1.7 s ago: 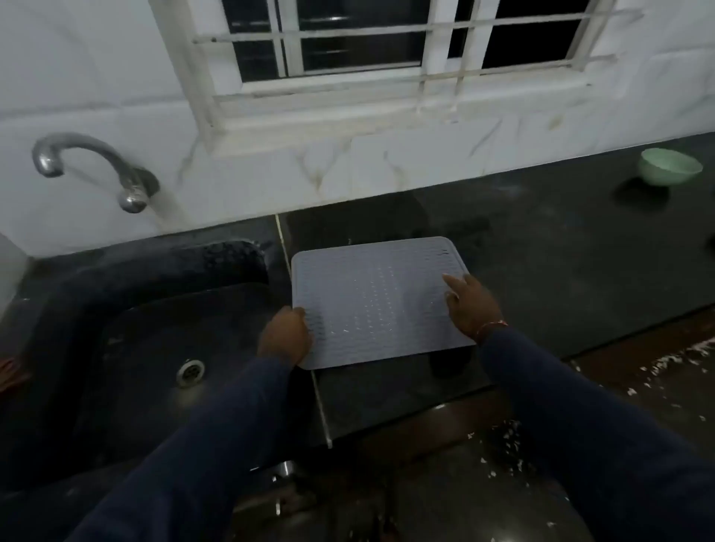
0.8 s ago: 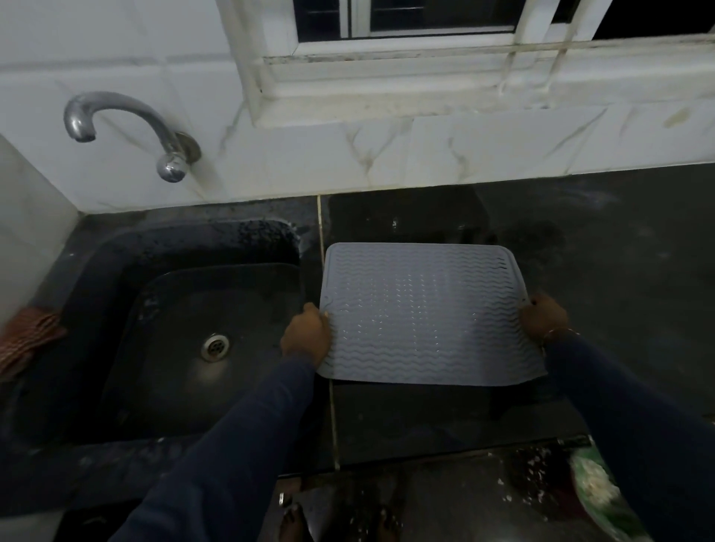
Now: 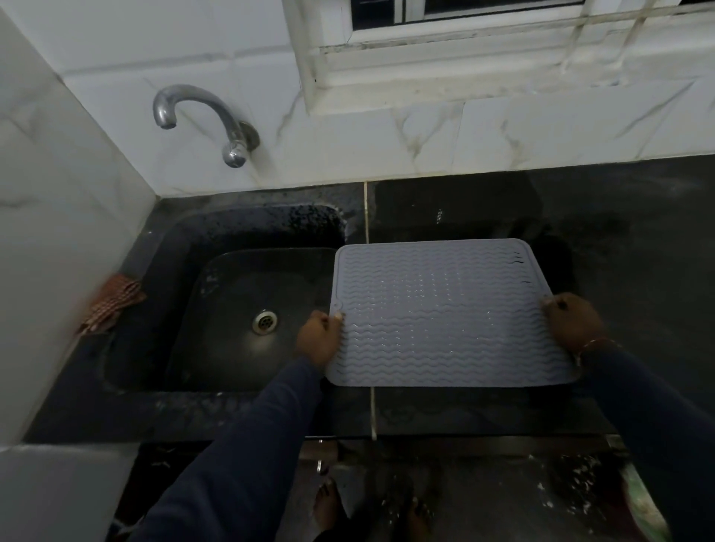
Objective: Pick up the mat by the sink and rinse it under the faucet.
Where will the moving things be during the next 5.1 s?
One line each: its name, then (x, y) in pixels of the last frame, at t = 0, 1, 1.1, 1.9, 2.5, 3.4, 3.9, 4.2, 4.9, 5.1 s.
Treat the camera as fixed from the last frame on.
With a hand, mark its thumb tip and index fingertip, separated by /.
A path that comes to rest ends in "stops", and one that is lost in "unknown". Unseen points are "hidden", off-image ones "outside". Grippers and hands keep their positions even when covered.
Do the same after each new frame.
gray ribbed silicone mat: (441, 313) (381, 310) (377, 307) (325, 292) (239, 246) (222, 236) (218, 249) (203, 226) (210, 247) (188, 237)
left hand: (339, 311)/(334, 327) (374, 225)/(401, 176) (387, 211)/(425, 154) (278, 186)/(278, 190) (172, 171)/(168, 171) (137, 150)/(138, 167) (139, 161)/(144, 184) (132, 153)/(140, 175) (140, 178)/(150, 188) (123, 168)/(137, 174)
right hand: (546, 299)/(547, 310) (459, 228)/(460, 243) (456, 230)/(454, 242) (366, 217)/(375, 223) (281, 167)/(308, 164) (264, 134)/(273, 143) (264, 150)/(268, 157) (236, 153)/(246, 154) (247, 155)/(255, 155) (244, 154)/(251, 155)

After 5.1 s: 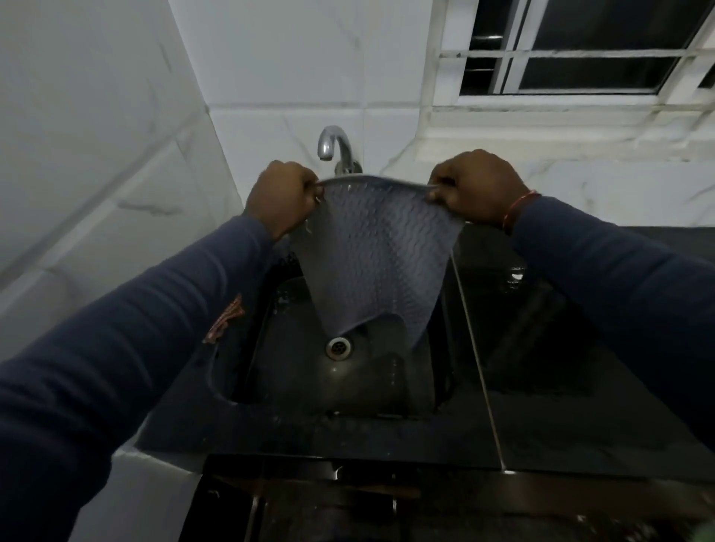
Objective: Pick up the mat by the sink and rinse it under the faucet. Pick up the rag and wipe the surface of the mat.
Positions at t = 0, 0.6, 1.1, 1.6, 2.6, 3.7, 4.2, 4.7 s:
gray ribbed silicone mat: (375, 255) (370, 273) (422, 263) (553, 352) (588, 346) (584, 340) stops
red checkered rag: (225, 320) (225, 320) (225, 320) (225, 320) (225, 320) (218, 309) (311, 297) (495, 362)
left hand: (314, 190)/(316, 196) (303, 202)/(310, 200) (385, 160)/(385, 159) (472, 343)/(432, 357) (489, 357)/(471, 353) (222, 335)/(201, 318) (314, 306)/(313, 296) (493, 342)/(499, 341)
right hand: (431, 188)/(431, 190) (419, 205)/(420, 205) (506, 210)/(501, 207) (677, 386)/(679, 395) (709, 392)/outside (296, 333)/(293, 331) (353, 308)/(352, 318) (533, 342)/(517, 345)

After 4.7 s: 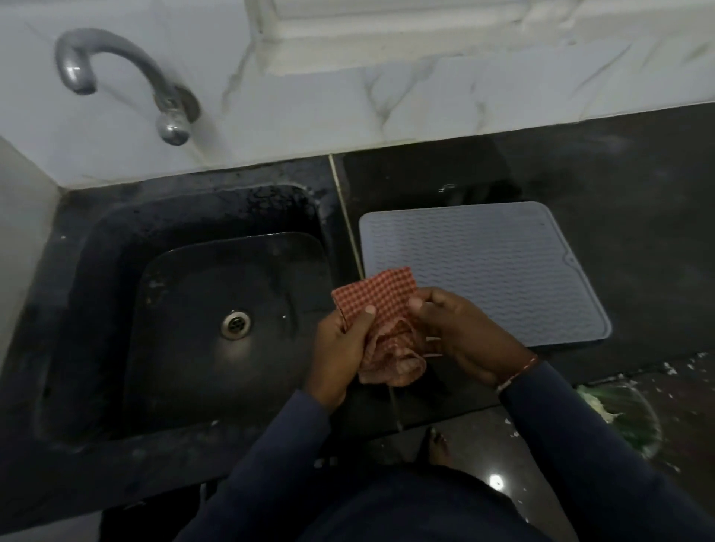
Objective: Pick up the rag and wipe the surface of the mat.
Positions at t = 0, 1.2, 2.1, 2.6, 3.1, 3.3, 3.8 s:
red checkered rag: (383, 322) (467, 331) (456, 317) (485, 314) (466, 323) (471, 316) (452, 334)
left hand: (371, 308)/(379, 304) (491, 344)/(471, 322) (431, 309)/(427, 290) stops
right hand: (408, 305)/(397, 306) (501, 333)/(500, 317) (453, 330)/(486, 308) (523, 300)/(513, 320) (506, 356)/(475, 284) (495, 329)/(488, 298) (476, 345)/(472, 320)

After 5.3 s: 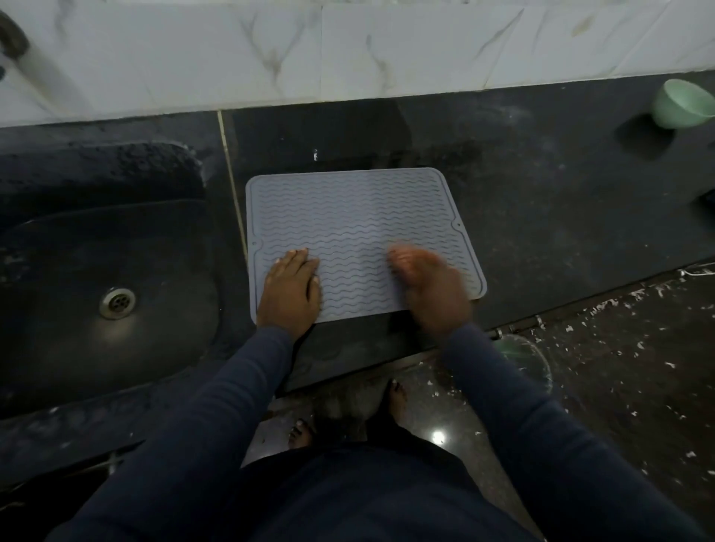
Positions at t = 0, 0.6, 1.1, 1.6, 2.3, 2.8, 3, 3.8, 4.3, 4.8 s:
red checkered rag: (407, 263) (456, 261) (470, 281) (452, 285) (463, 264) (462, 278) (449, 258) (355, 275) (382, 266) (420, 254)
left hand: (313, 280)/(311, 262) (312, 278)/(312, 261) (312, 279)/(312, 261) (333, 275)/(328, 250) (333, 275)/(329, 255) (332, 276)/(327, 256) (334, 276)/(328, 255) (326, 279)/(325, 260) stops
right hand: (405, 275)/(391, 255) (453, 268)/(447, 256) (487, 297)/(492, 289) (470, 311)/(460, 287) (479, 288)/(473, 266) (478, 301)/(465, 279) (444, 267)/(441, 256) (360, 300)/(350, 284) (378, 274)/(380, 271) (413, 263)/(410, 256)

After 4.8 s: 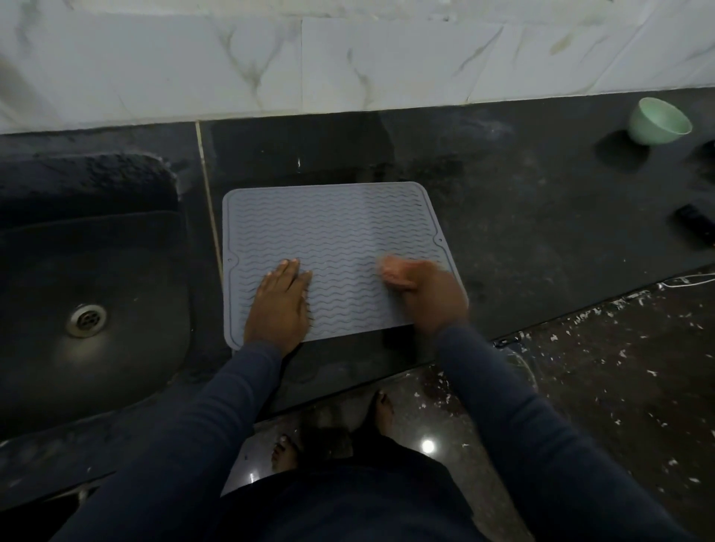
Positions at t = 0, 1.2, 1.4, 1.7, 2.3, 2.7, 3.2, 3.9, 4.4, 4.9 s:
red checkered rag: (400, 272) (348, 268) (350, 287) (407, 258) (394, 259) (431, 275) (457, 290) (430, 282) (454, 278) (432, 274)
left hand: (301, 295)/(304, 274) (298, 294)/(293, 256) (298, 293)/(293, 256) (297, 292)/(300, 265) (295, 295)/(299, 264) (295, 293)/(299, 266) (295, 295)/(301, 270) (298, 296)/(302, 272) (298, 295)/(301, 272) (308, 281)/(302, 270)
right hand: (393, 281)/(391, 273) (348, 277)/(353, 277) (354, 298)/(348, 282) (402, 268)/(413, 267) (375, 266)/(388, 269) (435, 270)/(451, 270) (459, 297)/(460, 286) (436, 288)/(436, 283) (464, 286)/(467, 276) (435, 287)/(429, 276)

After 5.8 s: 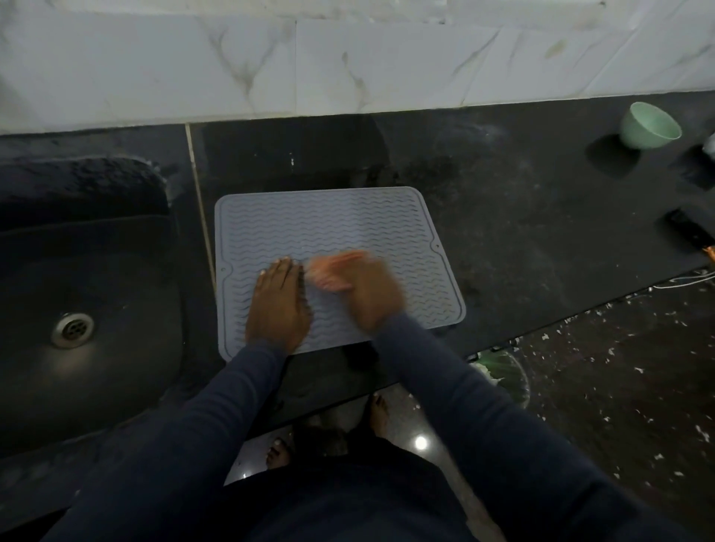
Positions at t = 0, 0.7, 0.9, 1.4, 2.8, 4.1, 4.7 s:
red checkered rag: (333, 270) (321, 281) (420, 266) (387, 264) (379, 240) (345, 298) (396, 316)
left hand: (300, 298)/(294, 267) (307, 294)/(297, 264) (299, 295)/(296, 266) (300, 296)/(299, 272) (294, 270)/(293, 247) (304, 274)/(303, 256) (309, 272)/(303, 252)
right hand: (330, 281)/(328, 274) (318, 301)/(311, 285) (419, 277)/(421, 264) (385, 280)/(393, 267) (370, 248)/(386, 251) (348, 313)/(340, 294) (404, 336)/(394, 315)

